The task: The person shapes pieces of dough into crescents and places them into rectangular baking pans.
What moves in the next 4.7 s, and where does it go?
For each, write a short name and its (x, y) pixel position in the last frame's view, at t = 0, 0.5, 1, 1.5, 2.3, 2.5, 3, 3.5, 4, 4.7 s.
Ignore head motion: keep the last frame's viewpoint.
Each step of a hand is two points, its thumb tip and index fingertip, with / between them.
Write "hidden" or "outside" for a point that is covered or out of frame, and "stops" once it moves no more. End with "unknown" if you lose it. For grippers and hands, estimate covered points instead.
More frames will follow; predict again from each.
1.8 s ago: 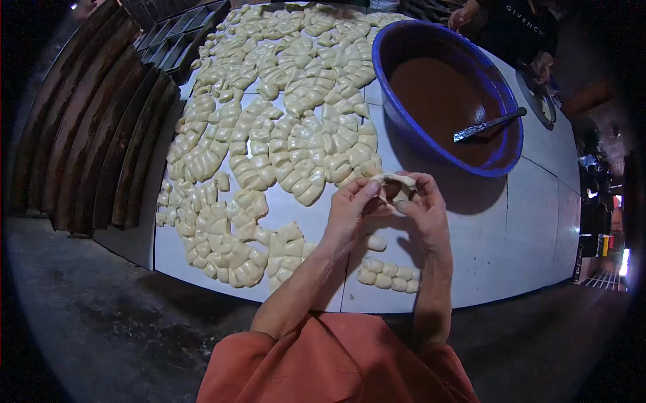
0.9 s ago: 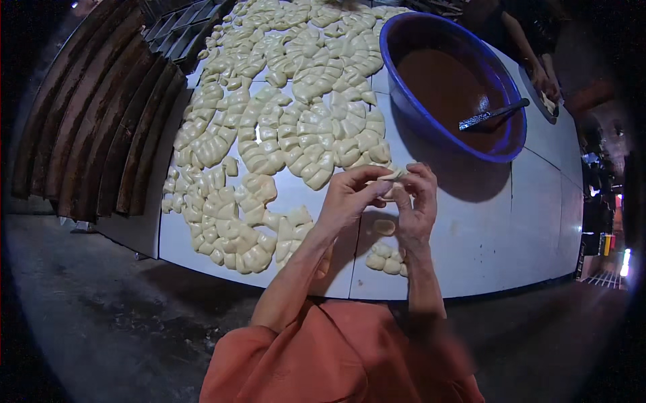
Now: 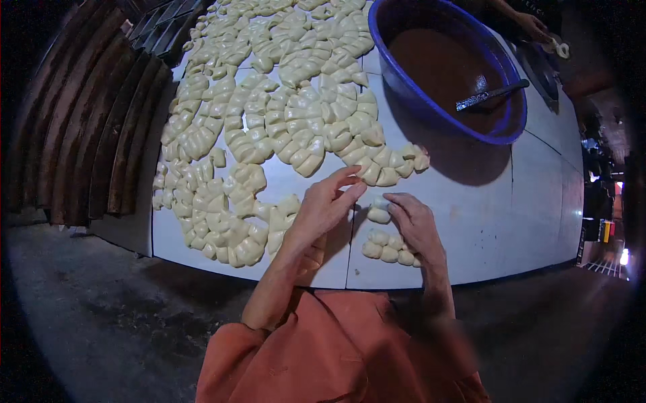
small pale dough piece: hidden (318, 223) (328, 220) (347, 220) (363, 212) (352, 196) (366, 203) (417, 193) (451, 111) (463, 114)
left hand: (362, 184)/(358, 169) (279, 198)/(273, 182) (305, 237)/(291, 210) (324, 238)/(321, 219) (324, 241)/(315, 213) (339, 240)/(315, 196) (354, 220)/(355, 203) (439, 220)/(425, 159) (395, 184)/(394, 170) (434, 158)/(433, 151)
right hand: (388, 212)/(389, 193) (380, 211)/(389, 188) (331, 219)/(333, 218) (338, 235)/(342, 223) (362, 209)/(364, 206) (365, 194)/(357, 178) (370, 198)/(373, 188) (439, 182)/(429, 165) (448, 111)/(448, 113) (469, 90)/(462, 94)

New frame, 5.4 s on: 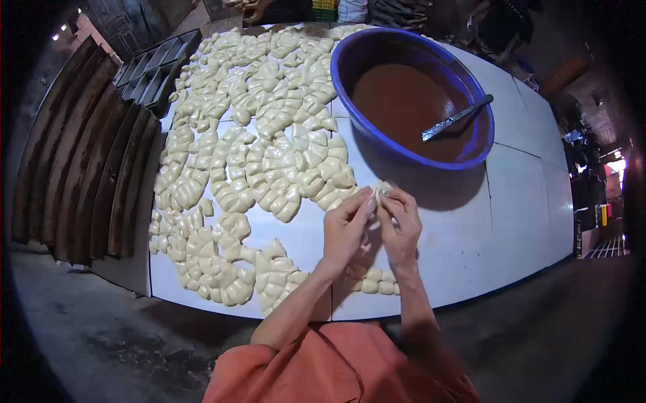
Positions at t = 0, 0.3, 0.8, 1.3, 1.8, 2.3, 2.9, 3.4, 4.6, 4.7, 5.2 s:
long metal spoon: (457, 117) (457, 117) (457, 117) (457, 117) (457, 117) (457, 117) (430, 95) (428, 110) (480, 139) stops
small pale dough piece: (378, 194) (375, 212) (376, 222) (381, 241) (372, 252) stops
left hand: (370, 200)/(372, 192) (371, 194)/(374, 194) (373, 216)/(383, 212) (380, 229)/(383, 227) (356, 251)/(355, 226) (307, 247)/(302, 230) (372, 136)/(367, 135) (370, 133)/(371, 136) (266, 256)/(254, 242) (272, 260)/(260, 244) (275, 261)/(270, 252)
right hand: (378, 210)/(383, 197) (375, 215)/(376, 203) (371, 221)/(388, 212) (380, 250)/(385, 238) (382, 252)/(382, 245) (473, 128)/(475, 114) (455, 101)/(444, 95) (451, 114)/(453, 114) (277, 255)/(273, 236) (278, 255)/(279, 246) (293, 245)/(291, 242)

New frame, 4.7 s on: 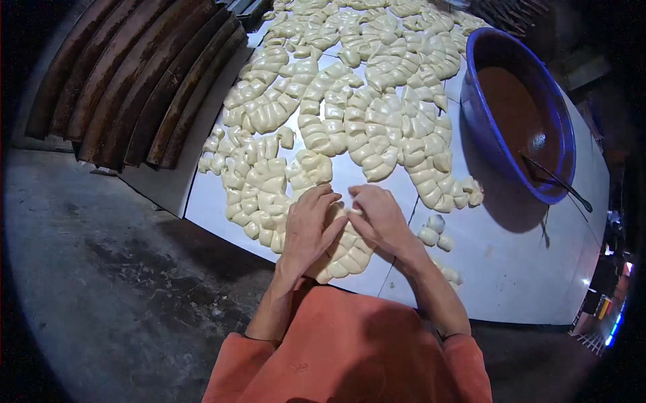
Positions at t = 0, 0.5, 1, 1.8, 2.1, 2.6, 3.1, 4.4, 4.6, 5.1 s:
small pale dough piece: hidden (374, 210) (370, 209) (387, 212) (410, 214) (465, 197) (502, 154) (462, 194) (463, 198) (454, 203)
left hand: (343, 218)/(337, 197) (345, 220)/(342, 209) (366, 230)/(352, 198) (378, 213)/(379, 207) (419, 230)/(412, 178) (439, 231)/(417, 175) (401, 218)/(403, 205) (454, 195)/(453, 186) (457, 192)/(455, 193) (449, 204)/(448, 200)
right hand: (352, 215)/(357, 205) (371, 209)/(367, 205) (372, 213)/(367, 199) (391, 210)/(392, 201) (398, 211)/(401, 196) (478, 192)/(475, 185) (495, 158)/(496, 157) (451, 203)/(459, 193) (455, 202)/(452, 199) (437, 226)/(444, 207)

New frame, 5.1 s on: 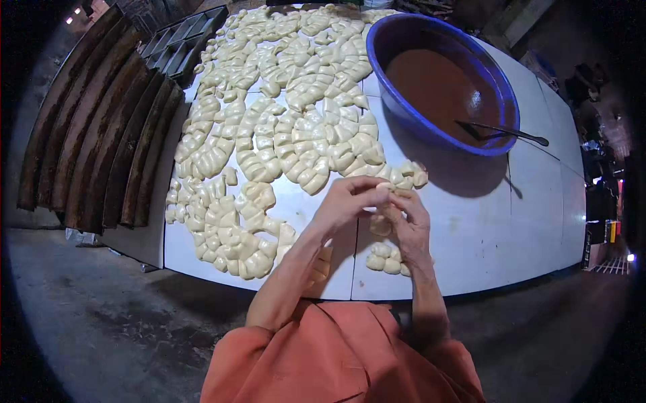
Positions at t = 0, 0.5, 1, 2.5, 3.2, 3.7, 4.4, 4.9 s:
small pale dough piece: (387, 188) (388, 210) (411, 212) (402, 216) stops
small pale dough piece: hidden hidden hidden (318, 234) (330, 236) (330, 232) (359, 208) (341, 214)
left hand: (384, 190)/(386, 188) (394, 215)/(398, 207) (382, 204)/(379, 190) (309, 257)/(292, 225) (313, 251)/(305, 237) (321, 249)/(312, 237) (317, 250)/(313, 239) (328, 221)/(329, 214)
right hand: (382, 215)/(384, 195) (397, 204)/(404, 203) (420, 211)/(414, 206) (320, 228)/(318, 227) (324, 245)/(327, 236) (324, 239)/(325, 232) (353, 221)/(348, 205) (341, 216)/(342, 210)

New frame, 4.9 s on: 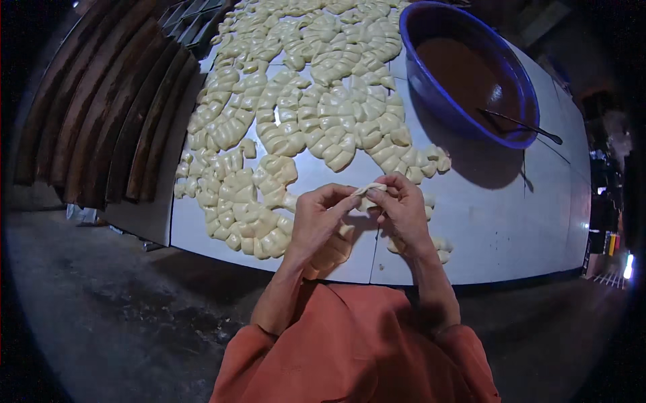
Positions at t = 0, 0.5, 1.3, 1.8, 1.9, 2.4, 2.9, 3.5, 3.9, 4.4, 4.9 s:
small pale dough piece: (369, 193) (408, 198) (468, 123) (444, 164) (426, 171) (387, 181) (391, 173) (390, 185) (407, 207) (434, 217) (439, 217)
left hand: (357, 200)/(356, 193) (428, 214)/(406, 157) (402, 193)/(399, 183) (427, 161)/(441, 165) (409, 166)/(420, 170) (383, 166)/(383, 161) (382, 175)/(385, 169) (394, 181)/(398, 182) (392, 183)/(396, 178) (371, 188)/(369, 174) (310, 191)/(309, 178)
right hand: (370, 196)/(370, 190) (424, 188)/(415, 178) (467, 117)/(467, 119) (458, 146)/(453, 142) (445, 160)/(438, 150) (386, 179)/(386, 169) (400, 173)/(396, 166) (398, 168)/(398, 179) (415, 219)/(420, 203) (440, 219)/(441, 213) (357, 230)/(360, 212)

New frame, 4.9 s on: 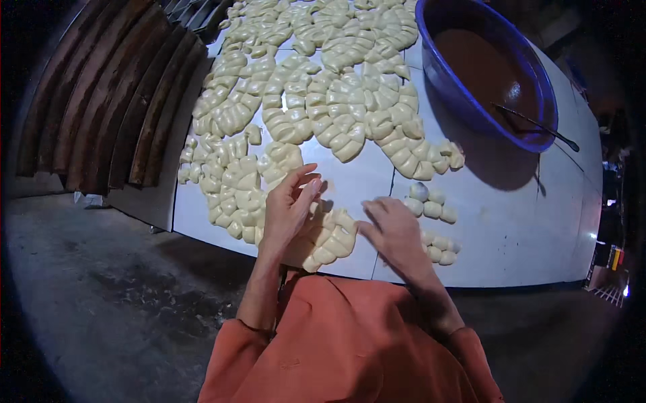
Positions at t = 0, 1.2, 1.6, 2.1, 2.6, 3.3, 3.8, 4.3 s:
small pale dough piece: (344, 221) (360, 221) (419, 209) (380, 207) (382, 201) (377, 194) (371, 200) (380, 189)
left hand: (316, 181)/(315, 167) (347, 232)/(347, 217) (344, 231)/(345, 203) (365, 217)/(364, 205) (382, 211)/(382, 200) (367, 188)/(369, 189) (364, 188)/(368, 191) (366, 185)/(361, 171)
right hand: (363, 224)/(367, 205) (351, 224)/(353, 219) (432, 218)/(429, 194) (379, 203)/(378, 195) (387, 200)/(387, 190) (381, 199)/(380, 191) (373, 202)/(373, 189) (378, 195)/(383, 184)

